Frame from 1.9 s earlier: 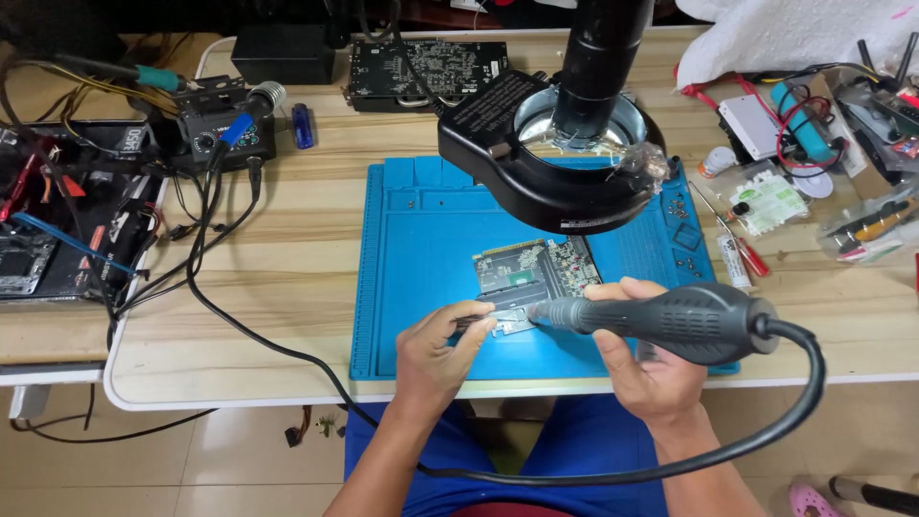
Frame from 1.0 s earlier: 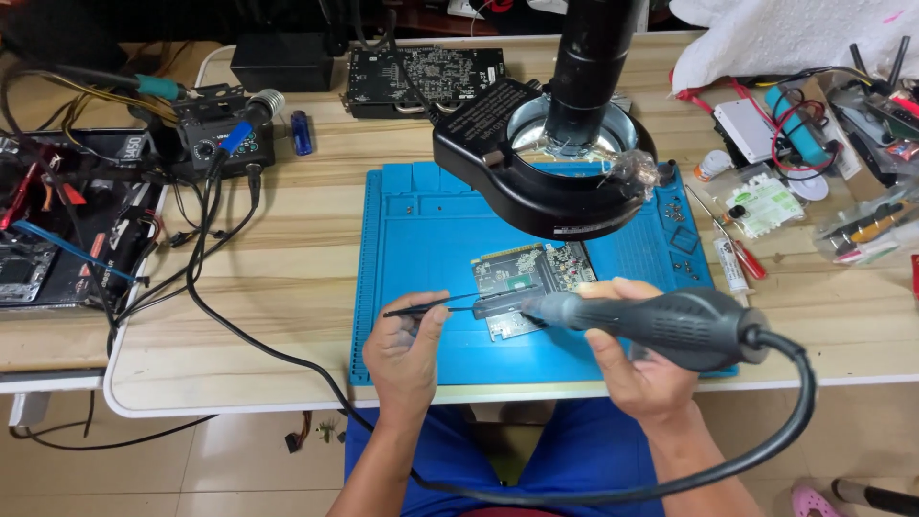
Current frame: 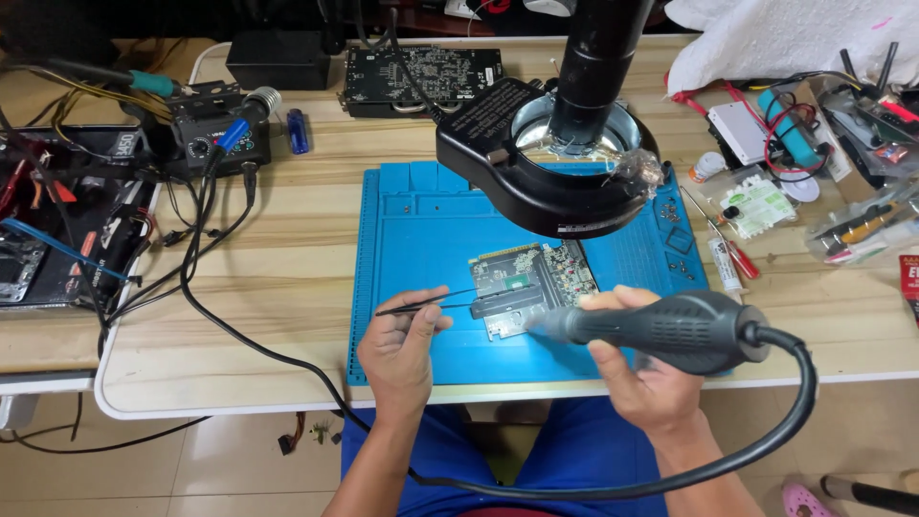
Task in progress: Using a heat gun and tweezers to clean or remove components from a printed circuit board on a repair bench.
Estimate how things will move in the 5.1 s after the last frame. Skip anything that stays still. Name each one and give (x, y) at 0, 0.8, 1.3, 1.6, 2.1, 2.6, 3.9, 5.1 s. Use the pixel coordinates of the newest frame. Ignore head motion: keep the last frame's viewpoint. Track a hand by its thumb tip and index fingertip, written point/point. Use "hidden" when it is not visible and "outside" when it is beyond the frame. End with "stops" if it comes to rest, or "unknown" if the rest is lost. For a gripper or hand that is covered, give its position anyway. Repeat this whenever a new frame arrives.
black tweezers: (424, 304) (426, 305) (435, 308) (440, 308) (443, 309) (456, 315) (469, 322) (471, 324)
left hand: (432, 306)/(438, 307) (434, 307)/(430, 298) (443, 310)/(441, 300) (451, 314)/(451, 315) (453, 315)/(450, 301) (468, 319)/(468, 308) (483, 326)/(483, 313) (482, 324)/(486, 315)
right hand: (596, 345)/(619, 293) (598, 343)/(623, 291) (589, 355)/(606, 301) (596, 345)/(618, 295) (583, 347)/(592, 301) (591, 354)/(615, 303) (601, 342)/(628, 293) (591, 349)/(616, 294)

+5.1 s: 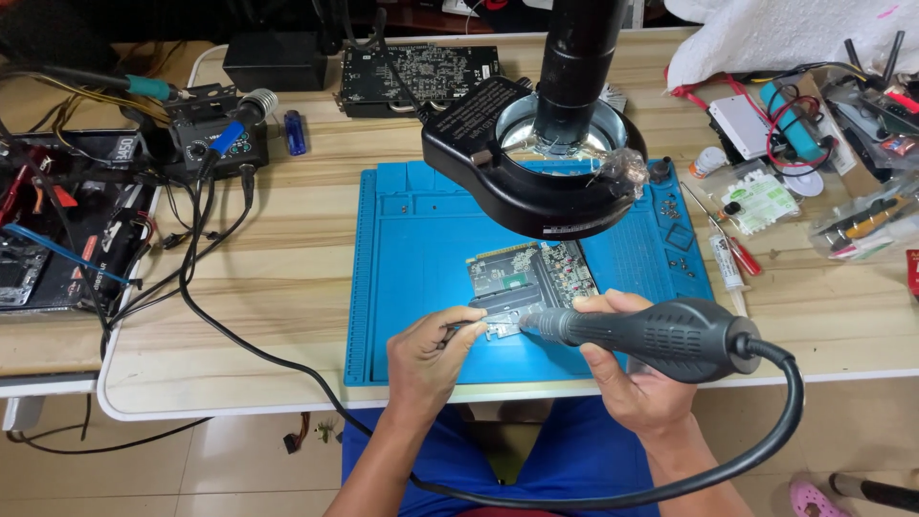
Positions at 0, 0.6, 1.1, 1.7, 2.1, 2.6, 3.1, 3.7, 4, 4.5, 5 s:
black hot air gun: (642, 335) (644, 332) (639, 331) (621, 321) (614, 317) (618, 313) (605, 315) (618, 321) (602, 334) stops
black tweezers: (467, 325) (464, 321) (431, 308) (409, 303) (412, 302) (412, 302) (412, 302) (412, 306) (414, 306) (418, 307) (423, 307)
left hand: (478, 324)/(482, 315) (479, 324)/(479, 311) (442, 312)/(439, 304) (417, 307)/(408, 297) (416, 307)/(412, 296) (415, 306)/(410, 297) (415, 308)/(410, 296) (419, 309)/(412, 297) (422, 309)/(417, 299) (426, 311)/(420, 300) (433, 310)/(426, 295)
right hand: (586, 348)/(610, 293) (587, 344)/(612, 293) (586, 346)/(610, 293) (566, 335)/(597, 279) (568, 335)/(587, 282) (569, 330)/(588, 275) (555, 334)/(578, 279) (563, 336)/(594, 276) (553, 351)/(574, 296) (551, 347)/(569, 292) (544, 343)/(574, 284)

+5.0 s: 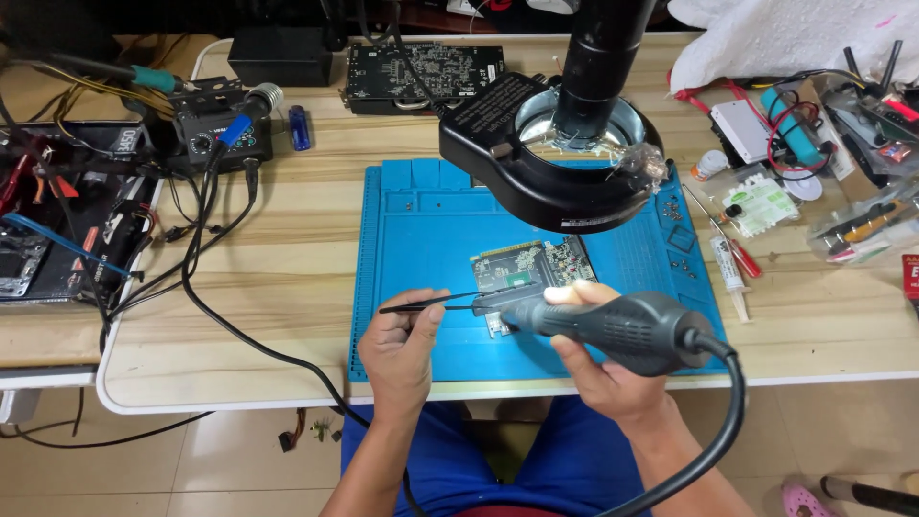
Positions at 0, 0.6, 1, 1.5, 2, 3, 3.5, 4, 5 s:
black hot air gun: (607, 326) (630, 324) (611, 331) (626, 331) (644, 337) (651, 329) (652, 329) (647, 324) (647, 323)
black tweezers: (428, 303) (430, 304) (430, 305) (452, 310) (454, 310) (470, 319) stops
left hand: (438, 306)/(430, 291) (445, 306)/(436, 289) (444, 310)/(437, 298) (465, 316)/(463, 304) (468, 314)/(466, 298) (483, 323)/(484, 309) stops
right hand: (549, 340)/(579, 281) (572, 334)/(605, 277) (561, 347)/(582, 292) (576, 344)/(599, 293) (590, 347)/(615, 295) (594, 340)/(623, 287) stops

